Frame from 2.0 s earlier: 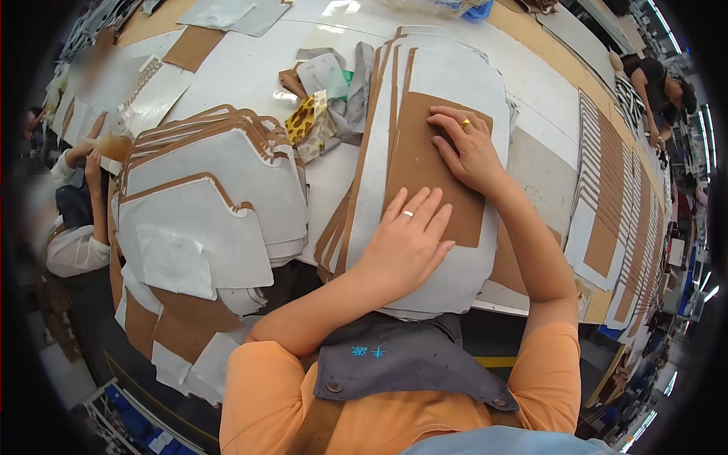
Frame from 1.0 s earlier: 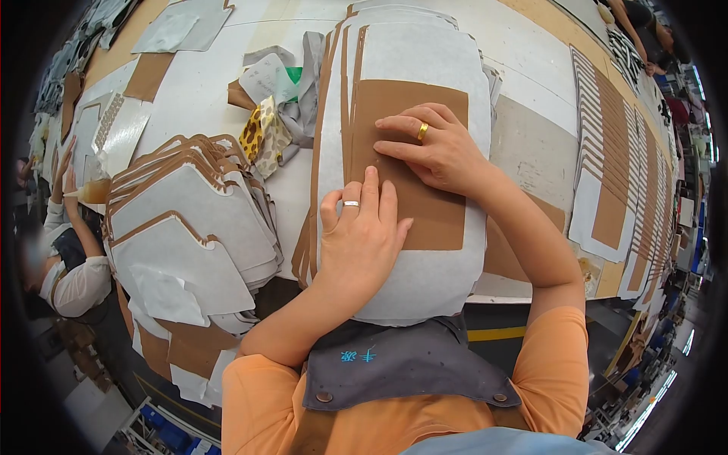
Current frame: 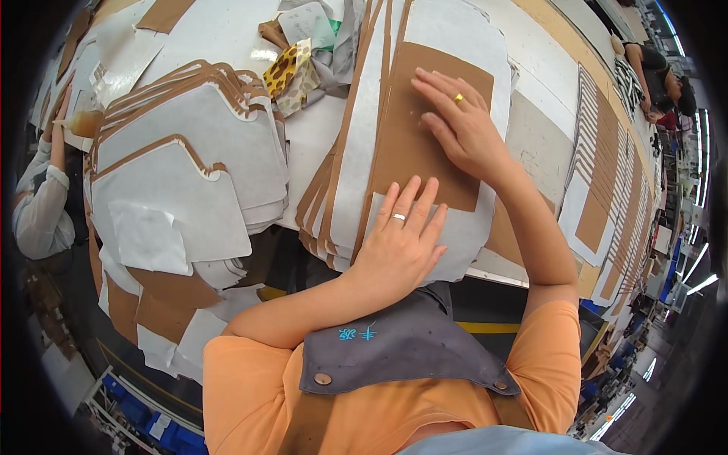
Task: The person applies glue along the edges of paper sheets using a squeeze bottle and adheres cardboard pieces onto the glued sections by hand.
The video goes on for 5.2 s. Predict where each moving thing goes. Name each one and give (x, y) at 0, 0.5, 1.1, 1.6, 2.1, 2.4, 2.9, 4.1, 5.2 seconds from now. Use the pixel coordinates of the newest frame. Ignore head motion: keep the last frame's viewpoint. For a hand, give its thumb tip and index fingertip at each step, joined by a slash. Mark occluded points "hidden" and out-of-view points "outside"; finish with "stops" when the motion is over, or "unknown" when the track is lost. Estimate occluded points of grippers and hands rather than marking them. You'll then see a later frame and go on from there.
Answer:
glue squeeze bottle: (565, 267) (565, 267) (565, 267) (565, 267) (565, 267) (565, 267) (565, 267) (561, 272) (595, 198)
left hand: (440, 249)/(441, 210) (434, 240)/(433, 198) (505, 316)/(542, 294) (501, 343)/(508, 341) (513, 327)/(518, 360) (512, 339)/(534, 392) (448, 280)/(453, 269) (414, 156)/(411, 138) (429, 262)/(437, 229)
right hand: (428, 119)/(418, 84) (437, 138)/(426, 94) (604, 407)/(648, 338) outside (376, 447)/outside (452, 445)/outside (577, 279)/(580, 264) (567, 263)/(565, 268) (618, 211)/(595, 180)

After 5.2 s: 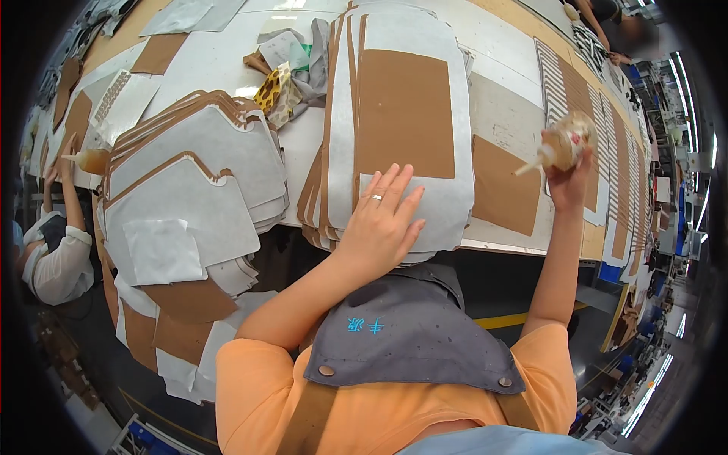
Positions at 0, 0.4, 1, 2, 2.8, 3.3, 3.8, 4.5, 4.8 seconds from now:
glue squeeze bottle: (565, 141) (462, 29) (403, 43) (431, 13) (415, 4) (413, 13) (417, 27) (417, 68) (418, 93)
left hand: (419, 222)/(418, 190) (419, 217)/(415, 181) (421, 217)/(416, 183) (313, 219)/(309, 201) (314, 214)/(312, 195) unknown
right hand: (589, 145)/(562, 127) (471, 19)/(458, 22) (424, 14)/(389, 29) (427, 1)/(424, 5) outside outside (408, 14)/(413, 19) (409, 57)/(418, 55) (408, 83)/(420, 79)

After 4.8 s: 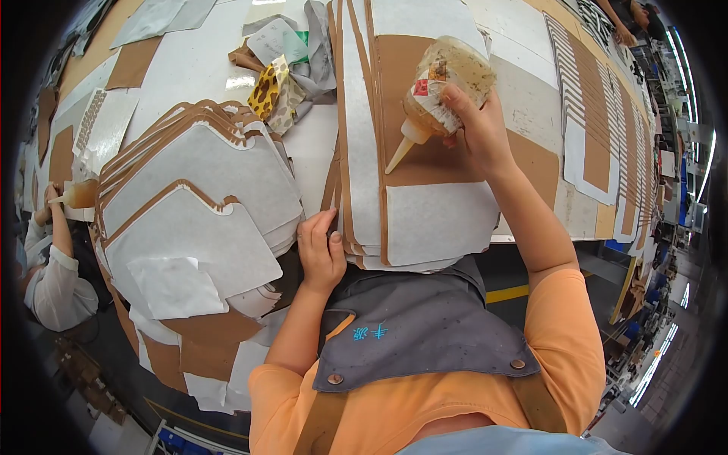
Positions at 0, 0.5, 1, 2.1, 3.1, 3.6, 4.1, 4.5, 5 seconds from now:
glue squeeze bottle: (445, 89) (471, 28) (444, 3) (440, 23) (548, 54) (615, 194) (559, 210) (563, 227) (570, 228)
white sheet with brown patch: (430, 142) (430, 142) (430, 142) (430, 142) (430, 142) (430, 142) (430, 142) (461, 142) (472, 192)
left hand: (337, 231)/(331, 211) (337, 231)/(332, 211) (337, 232)/(331, 211) (337, 232)/(331, 211) (344, 264)/(327, 241) (394, 287)/(399, 277) (425, 270)/(437, 265) (434, 258)/(448, 270) (501, 393)/(506, 364)
right hand: (444, 85)/(448, 73) (482, 22)/(464, 24) outside (438, 9)/outside (599, 86)/(561, 65) (638, 218)/(620, 201) (571, 222)/(576, 212) (589, 231)/(589, 217) (525, 112)/(491, 127)

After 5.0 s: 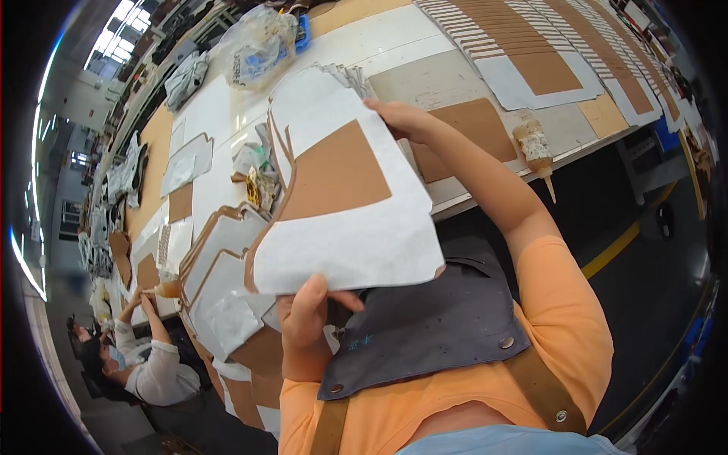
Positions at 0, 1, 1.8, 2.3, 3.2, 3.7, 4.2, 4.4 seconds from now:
glue squeeze bottle: (532, 144) (532, 144) (532, 144) (532, 148) (361, 102) (367, 106) (315, 65) (269, 68)
white sheet with brown patch: (339, 176) (549, 81) (546, 81) (539, 79) stops
white sheet with brown edge strip: hidden (334, 138) (334, 138) (334, 138) (334, 138) (346, 147) (351, 151) (355, 145)
left hand: (309, 279)/(342, 268) (494, 72)/(489, 68) (487, 71)/(484, 74) (308, 127)/(315, 120) (296, 191)/(292, 178) (310, 211)/(313, 200) (313, 227)/(303, 216) (318, 235)/(304, 226)
right hand: (363, 102)/(363, 128) (601, 99)/(600, 95) (599, 95)/(601, 101) (522, 141)/(536, 126) (357, 78)/(357, 100) (365, 83)/(363, 102) (312, 41)/(317, 55) (261, 59)/(274, 56)

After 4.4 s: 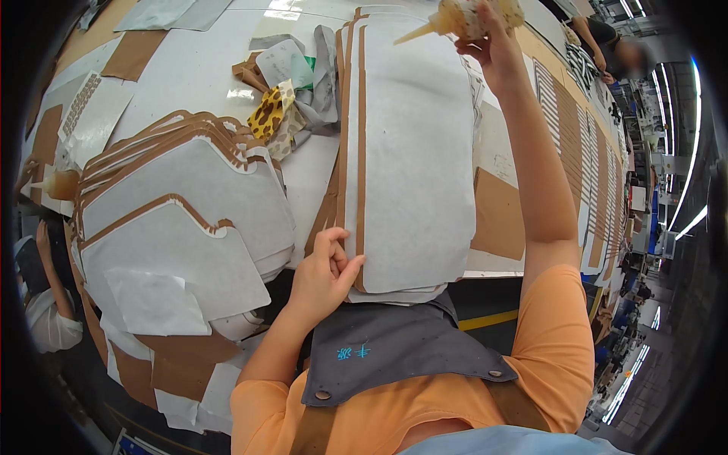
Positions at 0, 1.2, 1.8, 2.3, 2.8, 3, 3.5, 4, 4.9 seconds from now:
glue squeeze bottle: (470, 16) (384, 1) (395, 12) (392, 4) (395, 15) (403, 23) (412, 57) (416, 114) (403, 237)
left hand: (360, 260)/(343, 235) (345, 250)/(333, 233) (345, 249)/(333, 232) (345, 248)/(334, 232) (345, 249)/(333, 232) (345, 249)/(332, 231) (344, 246)/(332, 231) stops
right hand: (482, 3)/(473, 6) outside outside/(394, 0) outside outside (401, 2)/(405, 7) (409, 45)/(410, 49) (411, 110)/(418, 98) (378, 275)/(411, 211)

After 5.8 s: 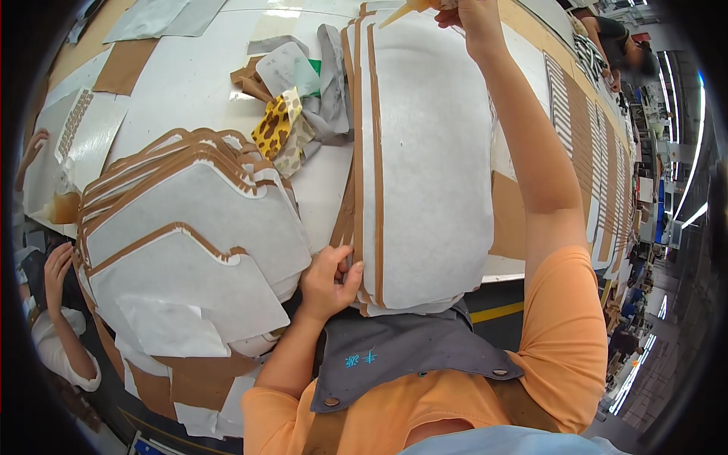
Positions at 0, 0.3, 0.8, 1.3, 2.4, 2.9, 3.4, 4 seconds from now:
glue squeeze bottle: (430, 3) outside outside (435, 30) (428, 365) (616, 211) (572, 255) (587, 292)
left hand: (359, 263)/(349, 249) (360, 264)/(350, 251) (361, 264)/(350, 249) (359, 263)/(350, 249) (359, 258)/(349, 248) (352, 261)/(343, 244) (375, 316)/(371, 296) (508, 305)/(520, 283)
right hand: outside outside outside (433, 10)/(429, 12) (416, 292)/(446, 227) (622, 163)/(590, 129) (563, 230)/(582, 216) (502, 221)/(506, 216)

